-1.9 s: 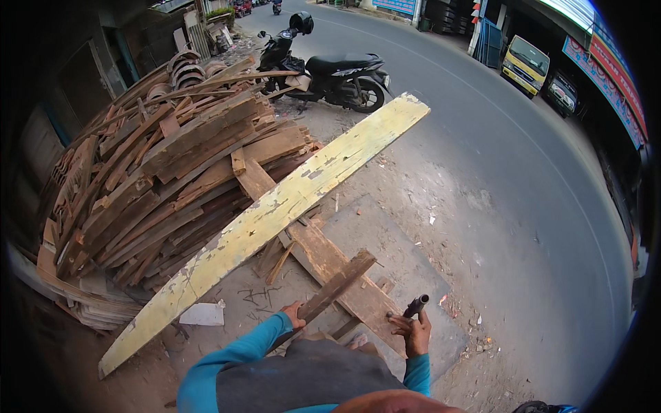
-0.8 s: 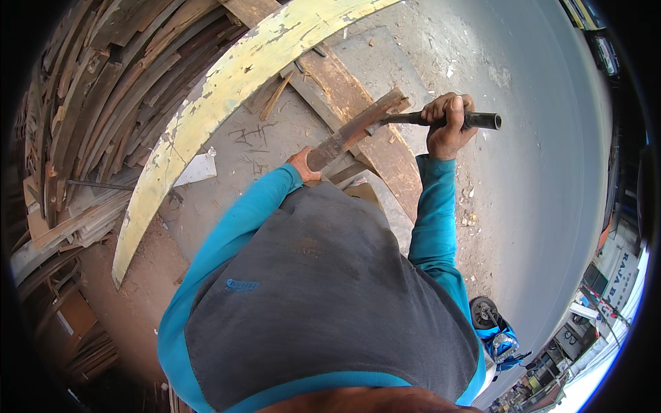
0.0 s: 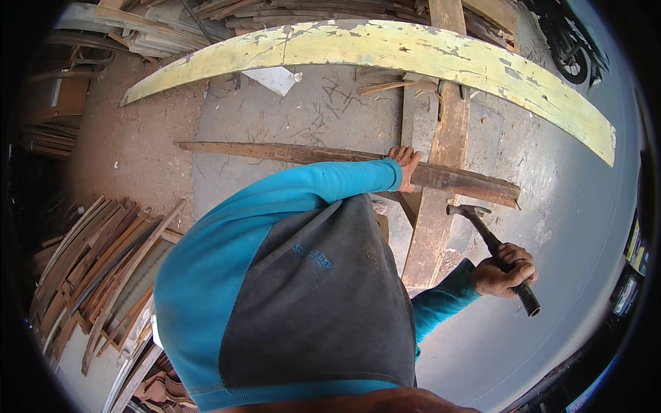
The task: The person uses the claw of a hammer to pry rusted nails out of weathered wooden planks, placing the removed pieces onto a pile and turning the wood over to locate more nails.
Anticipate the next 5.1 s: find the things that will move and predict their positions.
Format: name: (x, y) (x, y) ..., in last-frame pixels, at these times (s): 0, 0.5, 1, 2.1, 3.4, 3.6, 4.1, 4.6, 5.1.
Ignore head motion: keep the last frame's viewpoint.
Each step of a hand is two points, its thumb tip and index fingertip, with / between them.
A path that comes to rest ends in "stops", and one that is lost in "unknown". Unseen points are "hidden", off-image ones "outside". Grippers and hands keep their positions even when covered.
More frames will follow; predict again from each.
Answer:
claw hammer with black handle: (494, 246) (496, 203) (497, 202) (481, 198) (475, 203) (475, 204) (472, 208) (464, 215) (395, 299)
long weathered brown plank: (367, 161) (351, 161) (340, 162) (318, 142) stops
short wooden block: hidden hidden hidden hidden outside outside outside outside (371, 143)
left hand: (410, 190)/(417, 158) (402, 182)/(413, 148) (285, 145)/(288, 161) (271, 161)/(272, 163) outside outside outside outside (332, 113)/(349, 95)
right hand: (533, 264)/(516, 269) (524, 195)/(514, 201) (539, 210)/(522, 213) (499, 180)/(493, 183) (496, 219)/(485, 218) (497, 222)/(486, 220) (491, 230)/(479, 226) (475, 238)/(471, 231) (417, 306)/(409, 297)

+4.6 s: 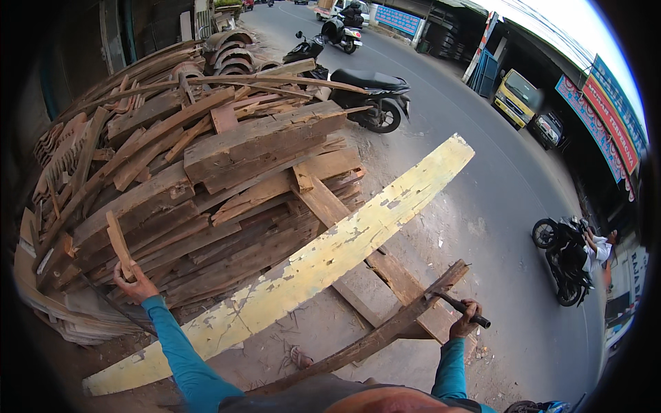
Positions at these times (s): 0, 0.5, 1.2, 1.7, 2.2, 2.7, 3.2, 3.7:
claw hammer with black handle: (458, 306) (481, 364) outside (499, 378) (516, 375) (551, 354) (549, 309) (540, 277)
short wooden block: (120, 244) (395, 338) (502, 389) (510, 350) (512, 342) (508, 337) (515, 298) (481, 317)
left hand: (130, 263)/(121, 263) (366, 348)/(358, 330) (504, 377)/(504, 361) (505, 347)/(499, 348) (511, 340)/(504, 345) (505, 336)/(500, 341) (514, 308)/(507, 305) (486, 322)/(473, 324)
right hand: (474, 305)/(468, 305) (492, 352)/(484, 355) (483, 411)/(483, 406) (500, 373)/(499, 368) (515, 369)/(513, 370) (551, 349)/(551, 348) (555, 302)/(553, 304) (539, 275)/(537, 277)

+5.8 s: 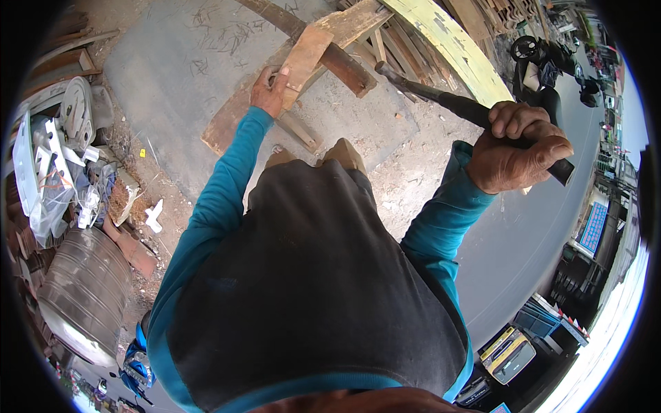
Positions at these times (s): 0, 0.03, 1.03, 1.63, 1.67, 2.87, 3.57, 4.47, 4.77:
claw hammer with black handle: (460, 105) (456, 98) (420, 31) (396, 23) (393, 18) (371, 2) outside outside outside
short wooden block: (303, 62) (312, 63) (340, 66) (346, 60) (347, 61) (346, 57) (334, 51) (320, 42) (317, 41)
left hand: (291, 74)/(283, 73) (301, 74)/(292, 72) (334, 67)/(314, 62) (343, 87)/(317, 61) (343, 89)/(317, 62) (335, 84)/(325, 62) (328, 83)/(317, 64) (317, 72)/(306, 53) (313, 69)/(300, 48)
right hand: (567, 150)/(532, 127) (567, 141)/(530, 118) (496, 12)/(470, 25) outside outside outside outside outside outside

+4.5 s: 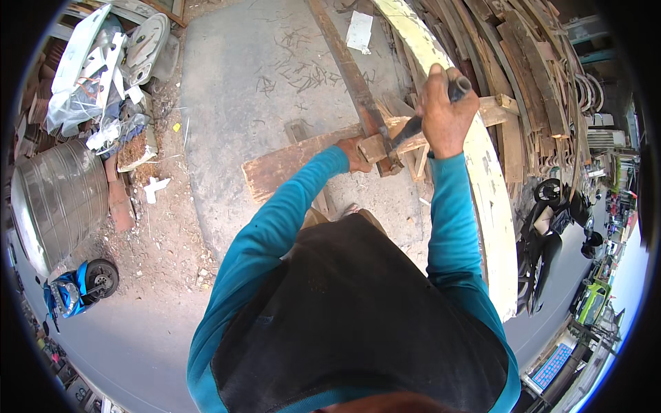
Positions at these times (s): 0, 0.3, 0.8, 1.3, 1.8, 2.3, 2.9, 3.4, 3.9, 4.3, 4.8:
claw hammer with black handle: (413, 126) (412, 93) (403, 97) (401, 96) (397, 100) (389, 69) (429, 65) hidden hidden hidden hidden
short wooden block: (382, 144) (380, 141) (371, 137) (371, 132) (372, 128) (372, 132) (316, 141) (215, 203) (149, 226) (103, 126) (165, 69)
left hand: (368, 171)/(366, 146) (365, 165)/(364, 138) (362, 161)/(356, 139) (361, 157)/(356, 136) (361, 152)/(353, 132) (361, 161)/(349, 137) (333, 168)/(313, 159) (227, 225)/(217, 219) (159, 241)/(159, 238) (108, 148)/(116, 137) (163, 90)/(163, 85)
right hand: (430, 55)/(424, 69) (419, 26)/(418, 41) (414, 19)/(413, 32) (408, 23)/(405, 35) (402, 21)/(398, 31) (393, 8)/(393, 15) (458, 19)/(462, 39) (366, 65)/(376, 68) (290, 128)/(298, 132) (287, 118)/(294, 124) (282, 121)/(288, 125)

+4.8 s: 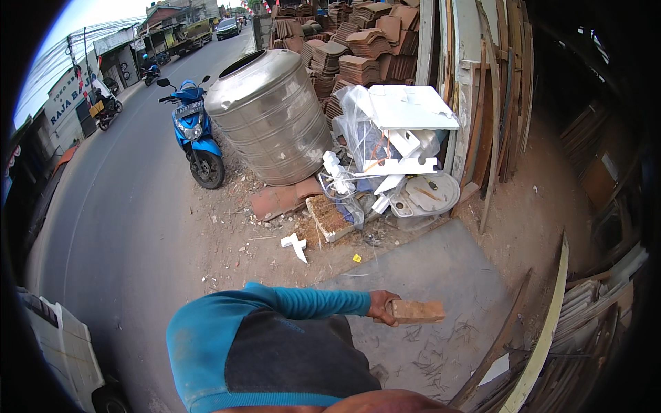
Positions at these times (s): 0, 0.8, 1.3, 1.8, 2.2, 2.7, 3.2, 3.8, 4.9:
claw hammer with black handle: hidden (408, 382) (447, 408) outside (514, 388) (479, 400) (482, 402) (510, 383) (508, 369)
short wooden block: (415, 311) (390, 269) (451, 333) (469, 388) (465, 391) (465, 390) (467, 390) (462, 393) (471, 395)
left hand: (395, 324)/(400, 309) (370, 278)/(366, 263) (430, 329)/(435, 323) (448, 385)/(456, 374) (443, 387)/(454, 379) (443, 387)/(455, 378) (445, 389)/(457, 378) (440, 386)/(452, 378) (447, 395)/(456, 385)
right hand: (383, 385)/(380, 391) (411, 376)/(406, 382) (461, 407)/(446, 410) outside (514, 399)/(506, 403) (465, 410)/(470, 412) (468, 409)/outside (518, 373)/(510, 380) (531, 346)/(525, 352)

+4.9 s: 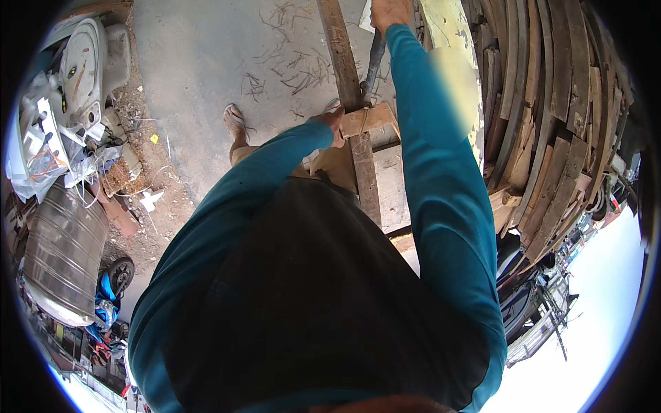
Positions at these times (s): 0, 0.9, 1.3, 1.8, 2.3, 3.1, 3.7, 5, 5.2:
claw hammer with black handle: (376, 52) (417, 135) (451, 96) (434, 102) (384, 123) (288, 163) (299, 240) (319, 290) (349, 281)
long weathered brown plank: (348, 83) (348, 83) (348, 83) (348, 83) (348, 83) (332, 69) (370, 170) (368, 147) (383, 155)
short wooden block: (367, 120) (303, 47) (341, 40) (371, 39) (420, 7) (449, 28) stops
left hand: (340, 143)/(338, 112) (310, 67)/(336, 72) (336, 54)/(351, 70) (358, 54)/(354, 63) (389, 27)/(384, 6) (301, 26)/(329, 31) (347, 152)/(365, 151) (327, 85)/(352, 87) (339, 100)/(358, 99)
right hand: outside/(378, 2) (538, 187)/(486, 189) (515, 147)/(482, 142) (467, 111)/(444, 112) (401, 154)/(382, 150) (299, 196)/(277, 192) (296, 279)/(287, 265) (318, 270)/(310, 267) (342, 266)/(330, 263)

